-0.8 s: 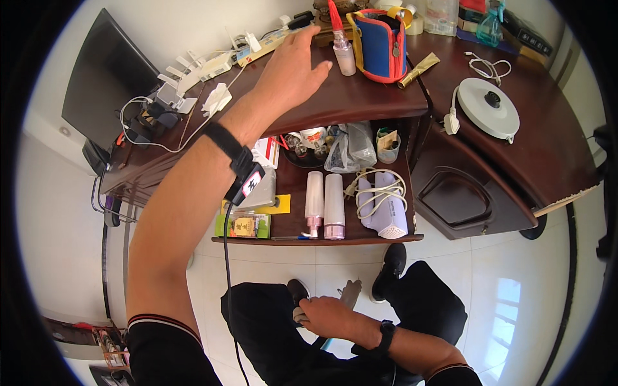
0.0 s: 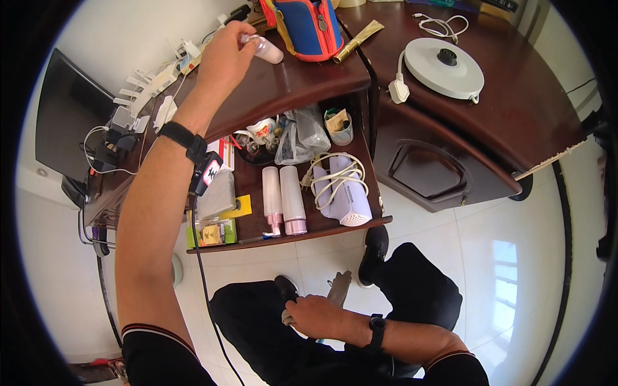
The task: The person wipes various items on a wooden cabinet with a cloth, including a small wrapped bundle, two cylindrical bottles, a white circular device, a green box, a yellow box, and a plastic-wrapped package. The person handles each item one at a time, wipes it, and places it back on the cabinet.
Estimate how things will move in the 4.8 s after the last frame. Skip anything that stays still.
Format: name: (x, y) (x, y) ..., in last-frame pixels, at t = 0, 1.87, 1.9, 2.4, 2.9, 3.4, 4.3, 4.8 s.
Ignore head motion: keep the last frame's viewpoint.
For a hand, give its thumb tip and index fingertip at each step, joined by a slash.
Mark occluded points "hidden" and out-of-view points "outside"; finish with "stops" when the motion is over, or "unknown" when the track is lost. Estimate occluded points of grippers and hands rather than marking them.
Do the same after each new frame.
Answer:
small pink pump bottle: (264, 49) (292, 346) (291, 347) (294, 346) (238, 275) (247, 212) (259, 201) (256, 203)
gray-brown cleaning cloth: (336, 291) (278, 330) (275, 332) (286, 321) (327, 333) (330, 325) (330, 316) (326, 316)
left hand: (255, 42)/(249, 32) (286, 331)/(301, 330) (285, 329)/(299, 329) (285, 336)/(305, 337) (226, 270)/(245, 268) (248, 208)/(248, 209) (258, 198)/(242, 192) (282, 228)/(277, 221)
right hand: (294, 322)/(297, 314) (280, 335)/(276, 319) (279, 338)/(273, 322) (287, 323)/(283, 310) (325, 318)/(319, 320) (327, 308)/(321, 310) (324, 303)/(323, 305) (319, 304)/(319, 306)

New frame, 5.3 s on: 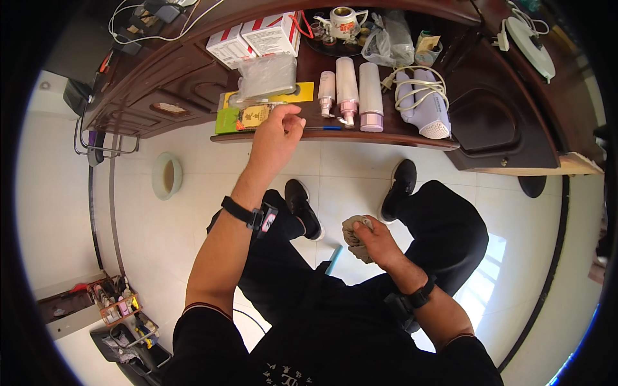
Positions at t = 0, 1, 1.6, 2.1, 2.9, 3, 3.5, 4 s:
gray-brown cleaning cloth: (357, 237) (399, 218) (378, 199) (372, 185) (308, 125) (303, 123) (329, 122) (348, 137)
blue fabric holder with red and yellow trim: outside outside outside outside (381, 108) (375, 113) (366, 160) (391, 149)
left hand: (302, 121)/(296, 111) (395, 229)/(395, 218) (373, 204)/(373, 194) (367, 188)/(371, 177) (311, 143)/(311, 118) (308, 140)/(310, 113) (323, 131)/(334, 109) (331, 127)/(364, 126)
right hand: (354, 223)/(350, 226) (500, 117)/(499, 95) outside outside (415, 148)/(409, 131) (391, 167)/(386, 151) (382, 204)/(392, 189) (421, 198)/(437, 185)

